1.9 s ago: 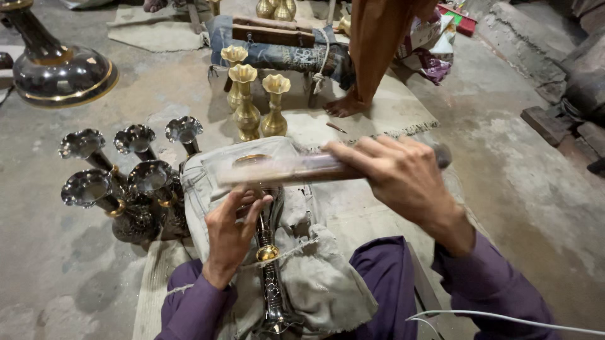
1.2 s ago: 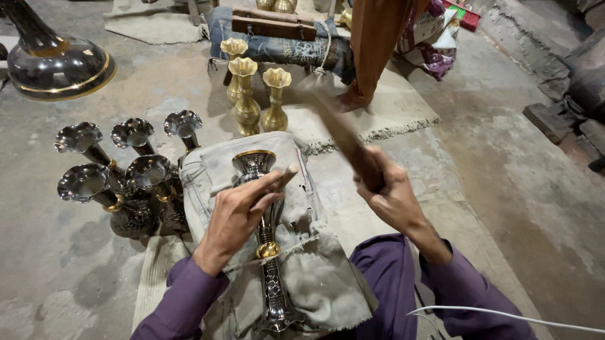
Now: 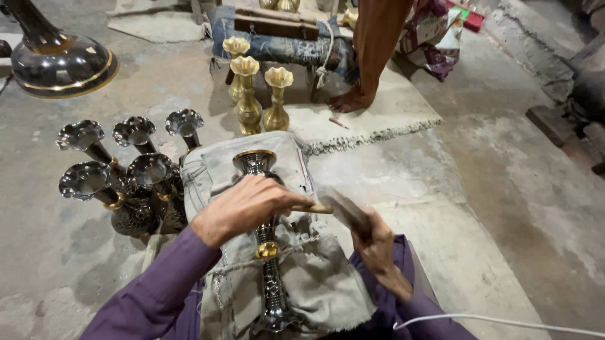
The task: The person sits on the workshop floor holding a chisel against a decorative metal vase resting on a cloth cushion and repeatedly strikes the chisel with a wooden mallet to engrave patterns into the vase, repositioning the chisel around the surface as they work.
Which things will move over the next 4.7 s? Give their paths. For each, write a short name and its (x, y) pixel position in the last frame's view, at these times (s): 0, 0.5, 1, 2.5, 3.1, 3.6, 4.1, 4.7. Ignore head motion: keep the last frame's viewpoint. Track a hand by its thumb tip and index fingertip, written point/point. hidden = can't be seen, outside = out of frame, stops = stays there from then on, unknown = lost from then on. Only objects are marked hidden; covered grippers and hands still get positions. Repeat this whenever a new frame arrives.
flat wooden mallet stick: (350, 214) (296, 311) (289, 318) (323, 120) (327, 122) (340, 142) (358, 173) (359, 182)
small engraving chisel: (310, 208) (237, 235) (230, 225) (255, 164) (264, 156) (285, 157) (298, 167) (278, 153)
left hand: (290, 203)/(312, 196) (250, 253)/(236, 230) (242, 237)/(228, 216) (267, 172)/(256, 151) (271, 170)/(263, 145) (281, 175)/(285, 149) (287, 185)/(304, 158) (277, 171)/(282, 141)
right hand: (355, 225)/(357, 213) (331, 310)/(313, 288) (310, 326)/(294, 300) (359, 136)/(333, 100) (367, 145)/(343, 102) (374, 169)/(362, 121) (371, 207)/(377, 165) (367, 217)/(371, 181)

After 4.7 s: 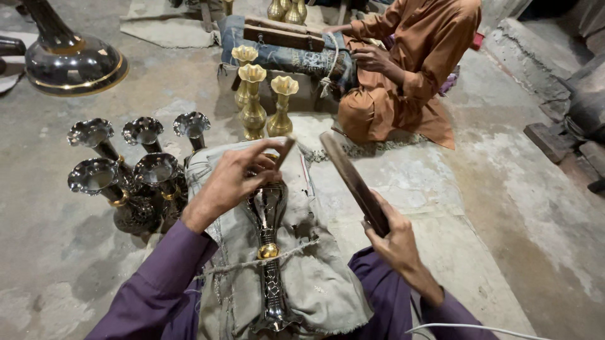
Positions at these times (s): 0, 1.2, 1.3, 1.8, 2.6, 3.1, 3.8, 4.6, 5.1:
flat wooden mallet stick: (359, 189) (322, 102) (320, 111) (324, 132) (335, 143) (355, 171) (357, 185) (354, 149) (335, 131)
small engraving chisel: (281, 158) (272, 161) (272, 162) (268, 163) (282, 164) (296, 177) (284, 163) (288, 166) (271, 164)
left hand: (279, 175)/(285, 146) (277, 178)/(271, 148) (277, 180)/(269, 148) (275, 180)/(264, 153) (275, 182)/(282, 153) (290, 192)/(302, 162) (280, 182)/(285, 148) (284, 183)/(291, 153) (275, 181)/(271, 154)
right hand: (365, 224)/(370, 189) (362, 146)/(342, 97) (356, 146)/(339, 93) (352, 142)/(328, 107) (372, 163)/(351, 128) (374, 201)/(379, 170) (364, 218)/(366, 182) (382, 175)/(368, 134) (364, 148)/(342, 111)

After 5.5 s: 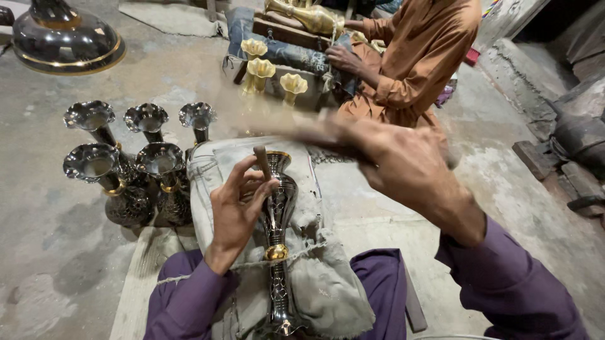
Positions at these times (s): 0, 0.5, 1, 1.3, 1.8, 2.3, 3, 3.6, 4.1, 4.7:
flat wooden mallet stick: (326, 135) (344, 106) (382, 163) (347, 190) (367, 176) (375, 151) (355, 139) (334, 123) (284, 109) (320, 143)
small engraving chisel: (265, 168) (281, 168) (299, 183) (300, 189) (281, 165) (288, 168) (282, 168) (269, 170) (253, 179) (255, 184)
left hand: (274, 183)/(263, 157) (278, 187)/(280, 157) (291, 197)/(305, 170) (288, 204)/(309, 180) (279, 185)/(285, 152) (281, 186)/(289, 154) (279, 186)/(284, 156) (272, 186)/(266, 158) (267, 191)/(245, 166) (266, 191)/(247, 171)
right hand: (358, 145)/(336, 110) (372, 158)/(363, 112) (372, 197)/(382, 169) (373, 210)/(383, 189) (378, 208)/(380, 173) (388, 195)/(393, 157) (385, 164)/(375, 127) (367, 150)/(350, 107) (334, 135)/(315, 90) (326, 135)/(303, 114)

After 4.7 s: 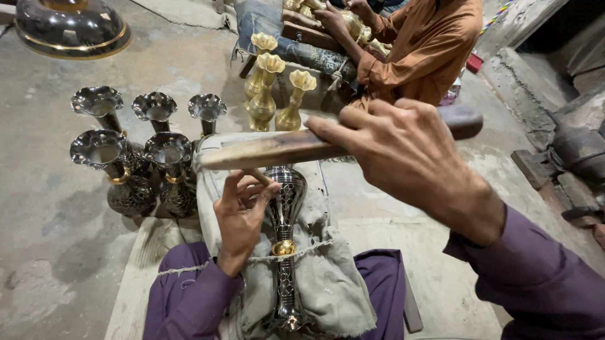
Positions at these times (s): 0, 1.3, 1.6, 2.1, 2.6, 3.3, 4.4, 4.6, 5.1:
flat wooden mallet stick: (331, 141) (365, 192) (317, 280) (294, 319) (289, 310) (360, 206) (355, 203) (387, 187) (369, 187)
small engraving chisel: (261, 178) (291, 179) (225, 182) (223, 173) (274, 168) (308, 176) (313, 182) stops
left hand: (271, 187)/(253, 166) (284, 193)/(299, 174) (234, 194)/(216, 165) (231, 190)/(217, 161) (274, 186)/(274, 150) (297, 191)/(316, 167) (300, 197)/(316, 173) (300, 192)/(317, 169) (301, 193)/(316, 169)
right hand: (338, 133)/(316, 111) (388, 214)/(389, 194) (337, 295)/(329, 268) (308, 324)/(294, 304) (306, 329)/(300, 303) (335, 247)/(342, 234) (351, 232)/(362, 219) (361, 225)/(368, 217) (368, 218)/(378, 205)

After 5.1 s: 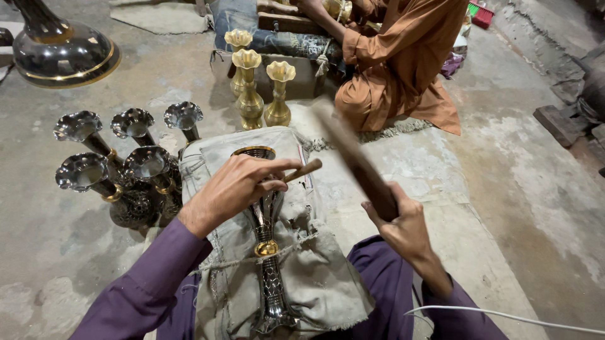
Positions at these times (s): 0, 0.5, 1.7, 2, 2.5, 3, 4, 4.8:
flat wooden mallet stick: (364, 172) (382, 143) (316, 150) (304, 157) (302, 130) (332, 119) (363, 203) (359, 168)
small engraving chisel: (297, 174) (288, 170) (266, 172) (260, 182) (265, 176) (279, 175) (306, 192) (293, 176)
left hand: (287, 188)/(301, 161) (281, 184)/(290, 153) (270, 185)/(265, 160) (266, 189)/(255, 167) (265, 191)/(260, 165) (275, 192)/(275, 163) (289, 202)/(306, 184) (286, 190)/(297, 166)
right hand: (366, 204)/(375, 190) (373, 190)/(388, 170) (363, 163)/(341, 140) (360, 159)/(336, 138) (361, 174)/(348, 138) (366, 180)/(367, 149) (362, 225)/(367, 203) (390, 194)/(384, 160)

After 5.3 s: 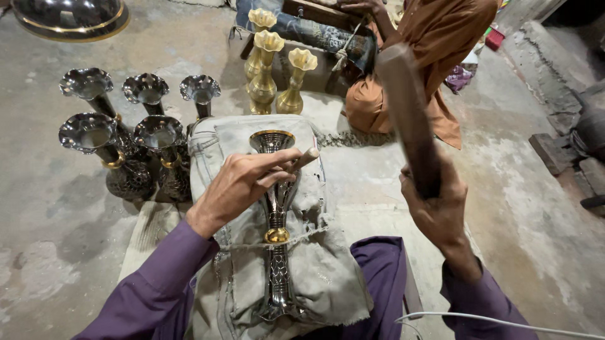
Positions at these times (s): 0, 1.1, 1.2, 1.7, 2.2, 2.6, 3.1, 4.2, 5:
flat wooden mallet stick: (413, 130) (275, 125) (322, 141) (320, 157) (342, 152) (392, 132) (396, 216) (360, 150) (377, 121)
small engraving chisel: (298, 163) (257, 168) (260, 173) (272, 170) (284, 167) (302, 171) (318, 192) (290, 163) (294, 165)
left hand: (288, 175)/(297, 148) (270, 179)/(255, 156) (272, 180)/(258, 163) (271, 188)/(255, 169) (283, 182)/(282, 157) (294, 187)/(301, 162) (298, 197)/(316, 183) (282, 178)/(288, 149) (285, 180)/(289, 152)
right hand: (405, 175)/(420, 146) (342, 138)/(314, 100) (344, 135)/(296, 119) (335, 152)/(289, 135) (374, 162)/(353, 133) (379, 180)/(389, 152) (370, 215)/(377, 205) (396, 166)/(395, 133) (397, 152)/(400, 114)

